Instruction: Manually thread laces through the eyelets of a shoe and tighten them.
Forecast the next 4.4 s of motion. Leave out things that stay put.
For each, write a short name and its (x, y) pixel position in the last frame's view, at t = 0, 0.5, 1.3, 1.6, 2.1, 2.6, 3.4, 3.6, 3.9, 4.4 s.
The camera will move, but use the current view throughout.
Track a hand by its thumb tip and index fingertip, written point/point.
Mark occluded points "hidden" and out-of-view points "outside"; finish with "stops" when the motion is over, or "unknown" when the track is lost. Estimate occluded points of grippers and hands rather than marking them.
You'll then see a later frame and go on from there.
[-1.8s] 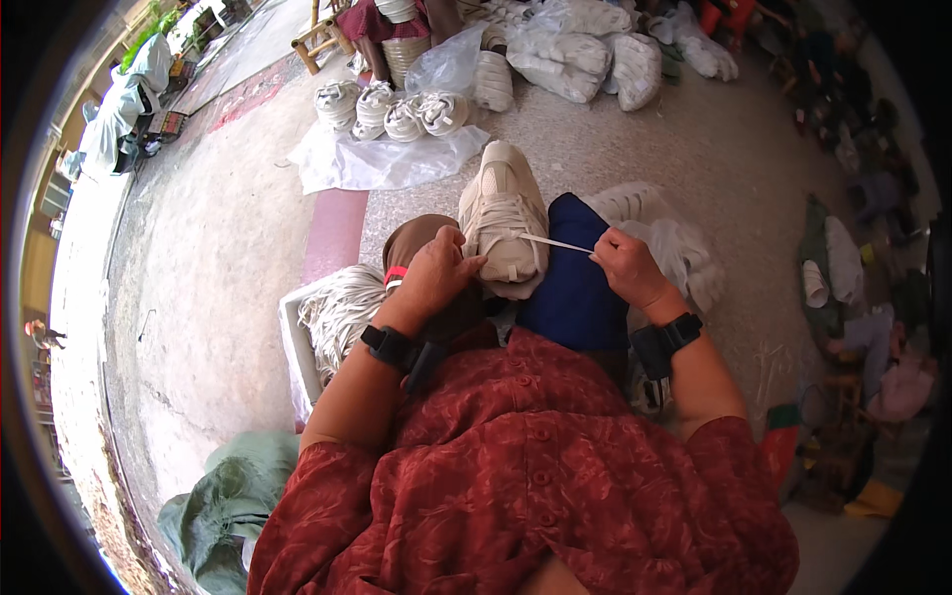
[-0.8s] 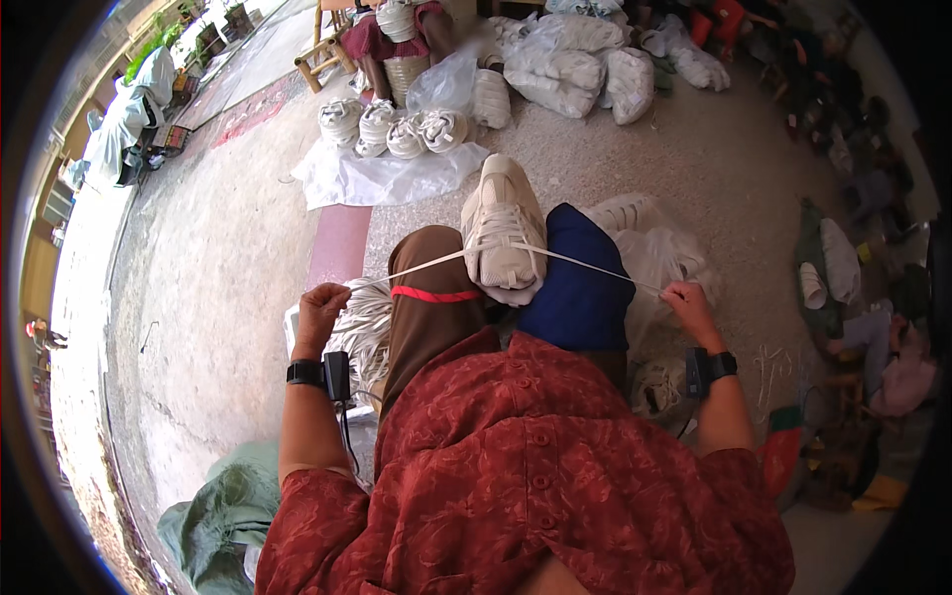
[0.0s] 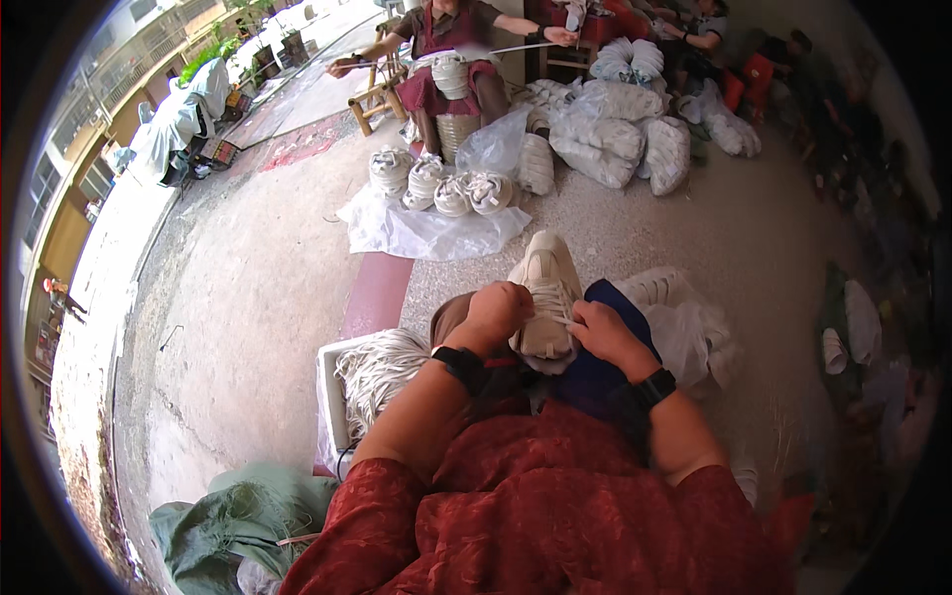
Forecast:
left hand: (523, 314)/(521, 308) (522, 319)/(519, 313) (544, 312)/(542, 302) (535, 308)/(534, 300) (529, 313)/(526, 310) (523, 339)/(528, 326) (400, 365)/(400, 361) (378, 398)/(378, 397) (374, 431)/(373, 432) (410, 390)/(414, 401)
right hand: (568, 327)/(577, 321) (566, 327)/(572, 319) (579, 314)/(586, 322) (575, 320)/(583, 323) (568, 318)/(576, 318) (598, 339)/(600, 341) (691, 371)/(693, 374) (687, 355)/(689, 358) (686, 355)/(687, 358) (663, 375)/(665, 378)

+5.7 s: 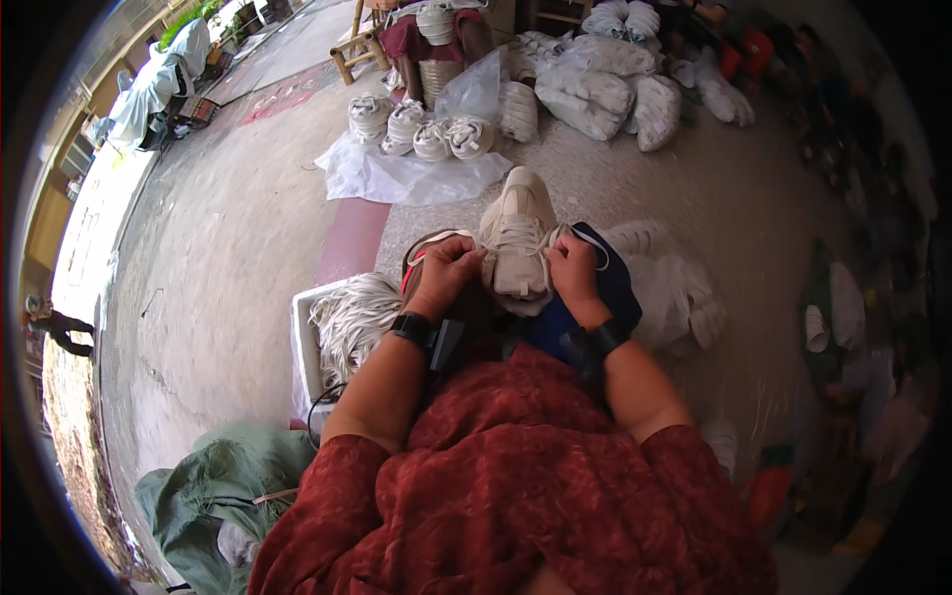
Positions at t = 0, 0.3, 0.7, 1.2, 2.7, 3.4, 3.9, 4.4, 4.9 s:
flat white shoelace: (519, 238) (515, 238) (517, 239) (514, 234) (549, 242) (520, 262) stops
left hand: (478, 251)/(475, 257) (481, 252)/(482, 255) (487, 248)/(484, 254) (495, 263)/(484, 262) (533, 264)/(529, 262) (359, 308)/(361, 302) (486, 256)/(475, 255) (490, 244)/(479, 236) (360, 292)/(361, 293)
right hand: (546, 251)/(553, 253) (543, 266)/(548, 265) (543, 267)/(546, 267) (512, 263)/(510, 262) (598, 272)/(595, 287) (644, 301)/(647, 295) (570, 287)/(569, 271) (577, 285)/(577, 278) (681, 296)/(684, 299)

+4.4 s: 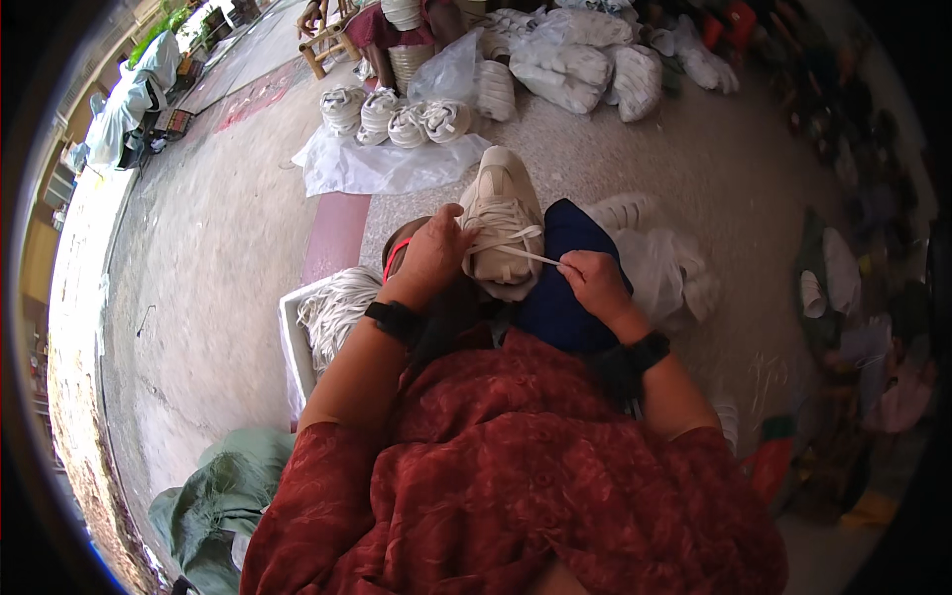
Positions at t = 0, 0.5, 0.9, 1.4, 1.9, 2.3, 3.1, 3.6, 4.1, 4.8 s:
flat white shoelace: (507, 244) (500, 246) (496, 245) (505, 236) (507, 233) (514, 226) (512, 224) (481, 234) (482, 229) (490, 223)
left hand: (470, 230)/(459, 223) (342, 290)/(343, 291) (335, 322)/(331, 323) (494, 282)/(493, 282) (504, 260)/(502, 260) (518, 247)/(510, 252) (521, 251)/(514, 253) (399, 223)/(400, 231) (465, 243)/(463, 238) (478, 251)/(469, 248)
right hand: (564, 266)/(563, 259) (673, 272)/(676, 274) (671, 274)/(674, 271) (531, 244)/(543, 245) (524, 236)/(534, 241) (527, 247)/(528, 247) (535, 246)/(537, 244) (494, 258)/(493, 252) (489, 258)/(481, 245) (487, 254)/(481, 245)

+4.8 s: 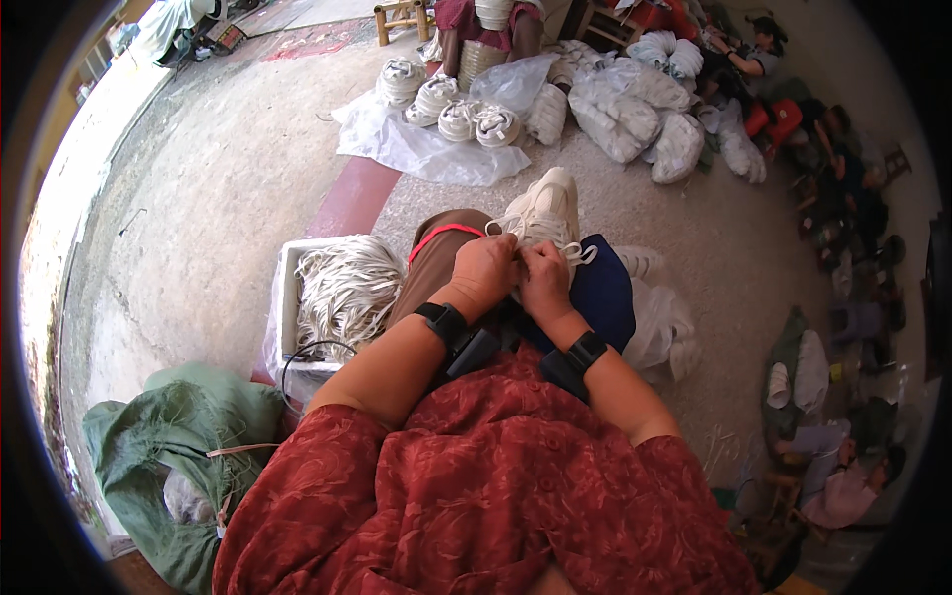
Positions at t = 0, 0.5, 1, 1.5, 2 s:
flat white shoelace: (533, 235) (535, 248) (536, 247) (564, 245) (586, 236)
left hand: (514, 257)/(506, 252) (501, 257)/(492, 231) (480, 226)/(476, 209) (465, 223)/(464, 211) (494, 244)/(502, 240)
right hand: (521, 263)/(518, 253) (540, 325)/(539, 324) (523, 322)/(520, 310) (551, 290)/(550, 284) (553, 293)/(554, 275)

